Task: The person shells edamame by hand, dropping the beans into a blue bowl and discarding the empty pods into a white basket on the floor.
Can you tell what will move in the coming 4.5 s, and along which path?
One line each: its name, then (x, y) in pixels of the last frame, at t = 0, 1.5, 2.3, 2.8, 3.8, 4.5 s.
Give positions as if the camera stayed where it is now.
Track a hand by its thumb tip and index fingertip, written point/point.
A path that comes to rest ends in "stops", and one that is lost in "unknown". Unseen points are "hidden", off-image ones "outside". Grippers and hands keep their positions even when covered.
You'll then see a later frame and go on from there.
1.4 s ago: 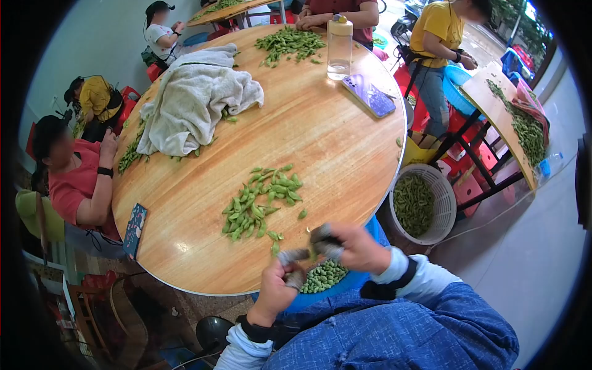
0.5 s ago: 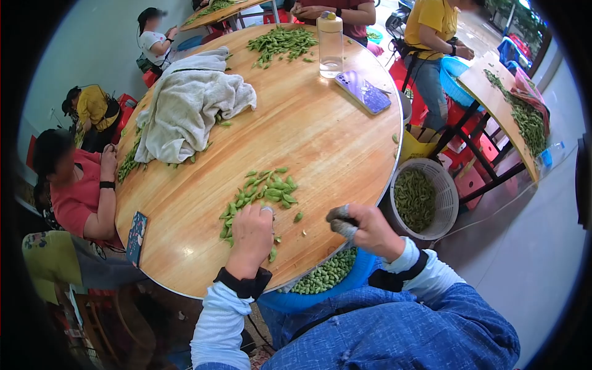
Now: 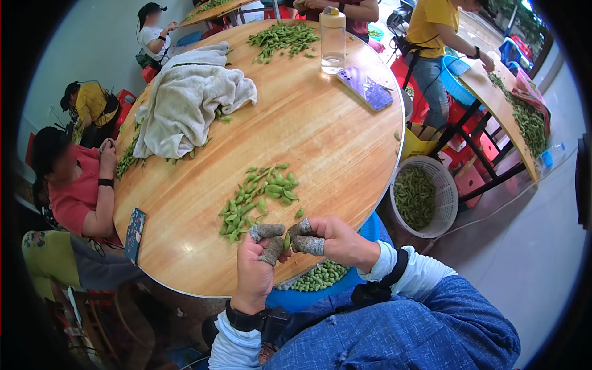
left hand: (281, 240)/(277, 228) (291, 261)/(286, 250) (276, 240)/(283, 230) (263, 209)/(264, 205) (285, 251)/(292, 247) (299, 264)/(300, 257)
right hand: (296, 245)/(288, 244) (297, 256)/(291, 253) (410, 197)/(408, 191) (340, 222)/(336, 209) (298, 245)/(289, 238) (301, 249)/(296, 250)

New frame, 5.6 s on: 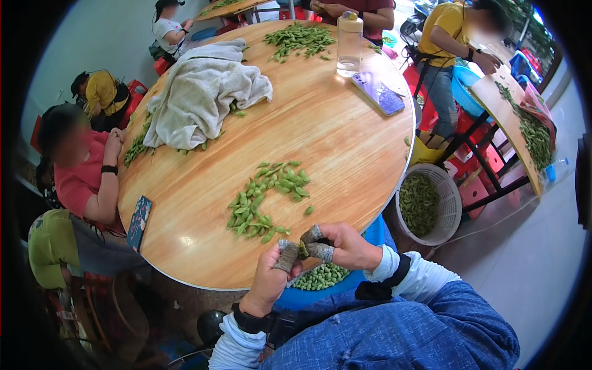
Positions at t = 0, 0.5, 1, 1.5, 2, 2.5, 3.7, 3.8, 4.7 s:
green edamame pod: (303, 248) (280, 250) hidden hidden hidden hidden hidden hidden hidden
left hand: (294, 251)/(299, 251) (272, 251)/(280, 241) (308, 288)/(317, 279) (312, 210)/(308, 202) (299, 240)/(299, 233) (301, 246)/(299, 237) (299, 248)/(294, 241) (299, 249)/(294, 240) (295, 249)/(295, 242)
right hand: (308, 251)/(306, 248) (295, 250)/(293, 245) (441, 188)/(438, 180) (365, 211)/(363, 201) (317, 241)/(311, 244) (314, 243)/(310, 247) (307, 243)/(304, 241) (308, 244)/(304, 242) (306, 251)/(304, 248)

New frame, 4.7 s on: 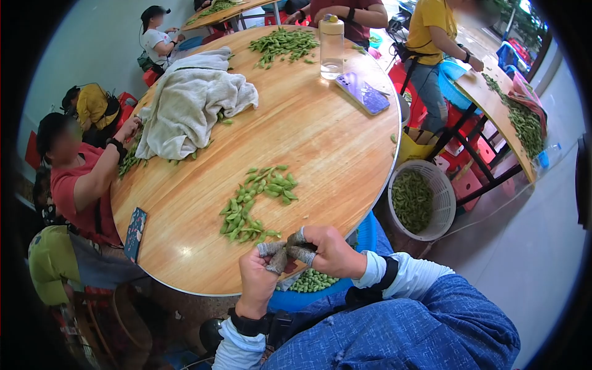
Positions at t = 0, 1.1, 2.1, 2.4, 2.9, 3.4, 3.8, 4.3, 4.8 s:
left hand: (285, 251)/(286, 244) (284, 260)/(284, 250) (286, 262)/(280, 253) (282, 263)/(278, 249) (303, 267)/(301, 259) outside unknown
right hand: (296, 252)/(294, 249) (300, 253)/(297, 249) (300, 259)/(297, 255) (297, 269)/(300, 263) (354, 251)/(350, 245) (502, 345)/(498, 336) unknown

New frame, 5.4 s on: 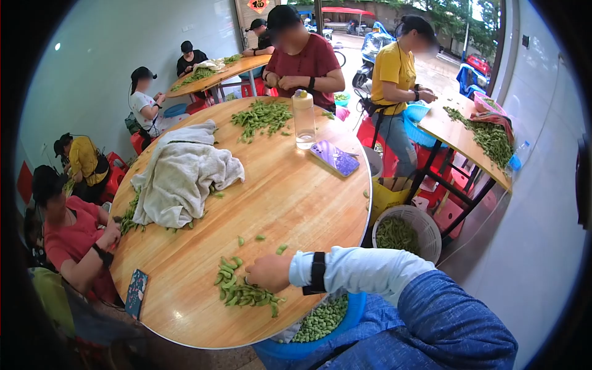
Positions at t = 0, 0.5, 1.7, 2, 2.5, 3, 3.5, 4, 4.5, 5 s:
bunch of green edamame pods: (257, 291) (268, 281) stops
left hand: outside (202, 343)/(202, 328) (278, 256)/(275, 252) (282, 286)/(282, 281) (288, 308)/(286, 302) (269, 304)/(274, 298) (277, 304)/(266, 285) (285, 308)/(274, 290) (286, 308)/(278, 293) (295, 311)/(288, 306)
right hand: (268, 280)/(256, 276) (309, 263)/(303, 258) (310, 267)/(306, 259) (303, 282)/(291, 274) (295, 296)/(286, 293) (291, 310)/(280, 304) (295, 302)/(286, 299) (298, 297)/(294, 304) (297, 302)/(296, 305) (297, 303)/(291, 306)

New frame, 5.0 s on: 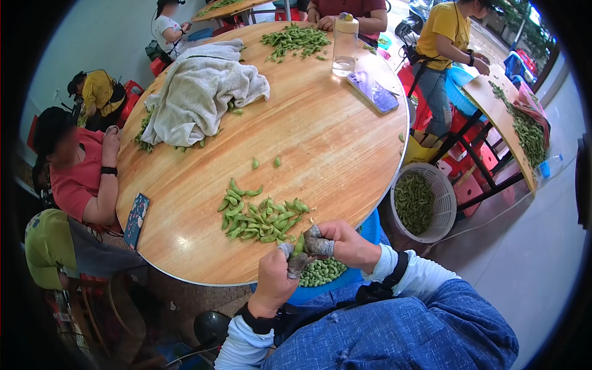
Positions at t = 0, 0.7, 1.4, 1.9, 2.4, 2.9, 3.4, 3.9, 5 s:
green edamame pod: hidden hidden hidden hidden (299, 239) (298, 239) (305, 240) (307, 267) (303, 257)
left hand: (304, 256)/(297, 249) (298, 263)/(299, 261) (294, 246)/(295, 240) (287, 224)/(286, 224) (294, 249)/(292, 243) (296, 251)/(295, 245) (306, 254)/(302, 245) (312, 278)/(310, 271) (304, 267)/(304, 258)
right hand: (309, 247)/(301, 250) (314, 261)/(309, 258) (409, 216)/(408, 210) (325, 236)/(317, 225) (307, 244)/(302, 246) (305, 244)/(299, 244) (312, 247)/(306, 245) (318, 267)/(313, 262) (311, 262)/(308, 258)

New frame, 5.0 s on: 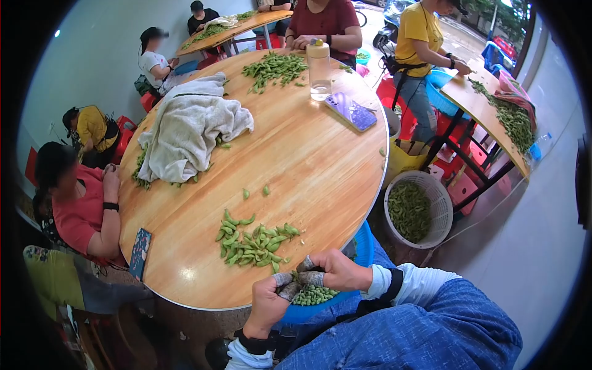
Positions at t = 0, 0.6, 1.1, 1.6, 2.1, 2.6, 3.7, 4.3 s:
green edamame pod: (296, 276) (315, 285) hidden hidden hidden hidden hidden hidden
left hand: (298, 285)/(298, 277) (306, 291)/(314, 282) (276, 244)/(274, 238) (260, 230)/(262, 228) (278, 253)/(270, 243) (278, 252)/(269, 243) (301, 272)/(287, 262) (288, 263)/(296, 270)
right hand: (303, 280)/(300, 276) (328, 284)/(323, 278) (383, 221)/(380, 216) (313, 244)/(306, 235) (294, 255)/(288, 258) (293, 254)/(289, 262) (299, 258)/(294, 259) (298, 263)/(293, 262)

